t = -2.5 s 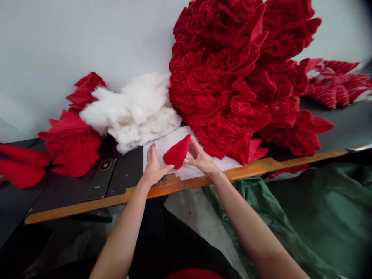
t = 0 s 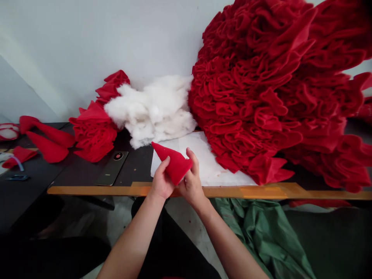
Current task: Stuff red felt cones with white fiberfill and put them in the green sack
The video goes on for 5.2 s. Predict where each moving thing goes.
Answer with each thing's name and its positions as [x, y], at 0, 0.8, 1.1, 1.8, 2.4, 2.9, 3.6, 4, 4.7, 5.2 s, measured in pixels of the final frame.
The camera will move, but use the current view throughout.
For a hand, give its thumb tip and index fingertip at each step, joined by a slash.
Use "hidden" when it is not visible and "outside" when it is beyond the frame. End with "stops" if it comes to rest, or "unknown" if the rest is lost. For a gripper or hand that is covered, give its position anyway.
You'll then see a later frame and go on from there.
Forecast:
red felt cone: [174, 163] [171, 166] [172, 164] [172, 166] [168, 165] [169, 167] [167, 167] [169, 167] [170, 165] [165, 159]
left hand: [168, 156]/[173, 155] [167, 155]/[173, 157] [167, 155]/[170, 155] [167, 154]/[171, 156] [163, 154]/[169, 156] [165, 156]/[168, 159] [165, 158]/[171, 157] [169, 160]/[169, 159] [175, 168]/[168, 157] [178, 165]/[161, 151]
right hand: [180, 173]/[175, 159] [176, 176]/[171, 162] [176, 175]/[176, 158] [176, 177]/[175, 160] [181, 176]/[177, 166] [183, 174]/[175, 166] [180, 176]/[177, 166] [183, 172]/[180, 167] [182, 172]/[180, 165] [181, 171]/[177, 166]

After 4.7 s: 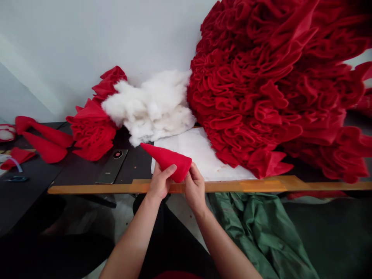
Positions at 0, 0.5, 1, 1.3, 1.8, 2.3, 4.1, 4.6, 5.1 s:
red felt cone: [171, 161] [166, 156] [171, 156] [172, 152] [183, 150] [195, 157] outside hidden hidden
left hand: [176, 164]/[168, 154] [178, 161]/[162, 148] [173, 174]/[162, 145] [177, 175]/[171, 147] [166, 154]/[173, 153] [178, 159]/[182, 157] unknown
right hand: [183, 168]/[180, 161] [182, 167]/[177, 163] [177, 167]/[185, 147] [164, 164]/[172, 142] [177, 158]/[185, 137] [189, 164]/[196, 142] outside [356, 231]/[354, 235] [291, 206]/[266, 189]

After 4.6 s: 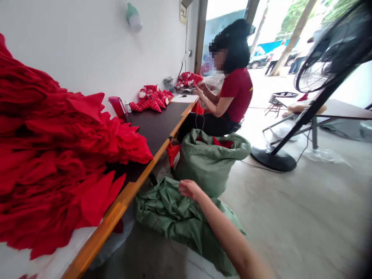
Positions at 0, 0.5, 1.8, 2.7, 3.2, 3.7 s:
right hand: [178, 180]/[180, 182] outside outside unknown

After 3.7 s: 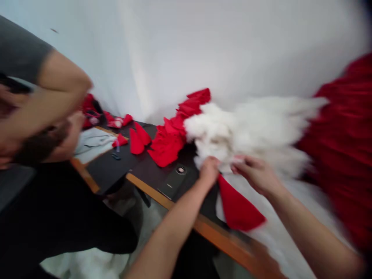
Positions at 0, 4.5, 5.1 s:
red felt cone: [238, 208] [255, 259] [255, 271]
left hand: [215, 166]/[222, 163] [237, 205]/[231, 194] [231, 202]/[234, 201]
right hand: [232, 163]/[234, 162] [241, 267]/[234, 225] [233, 278]/[236, 228]

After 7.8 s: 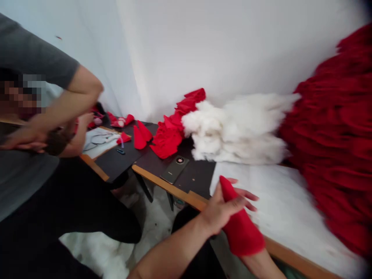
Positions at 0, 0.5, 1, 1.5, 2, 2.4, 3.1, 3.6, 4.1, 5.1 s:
red felt cone: [240, 225] [245, 230] [236, 227] [230, 196] [220, 181] stops
handful of white fiberfill: hidden hidden hidden hidden hidden [236, 133] [243, 137] [258, 148] [303, 187] [334, 206]
left hand: [242, 193]/[235, 184] [243, 197]/[246, 190] [241, 198]/[242, 195] [215, 164]/[212, 165] [207, 162]/[201, 154] [228, 141]/[234, 123] [235, 142]/[240, 126] [231, 143]/[238, 142] [279, 188]/[270, 161] [255, 165]/[245, 157]

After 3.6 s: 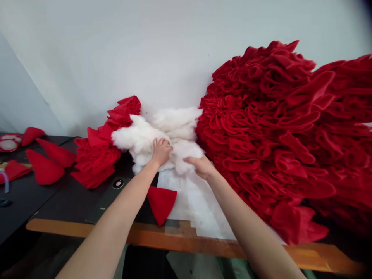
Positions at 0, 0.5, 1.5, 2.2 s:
handful of white fiberfill: [186, 156] [215, 186] [232, 190] [202, 200]
left hand: [169, 153]/[174, 150] [202, 193]/[194, 168] [187, 170]/[180, 165] [209, 200]/[199, 187]

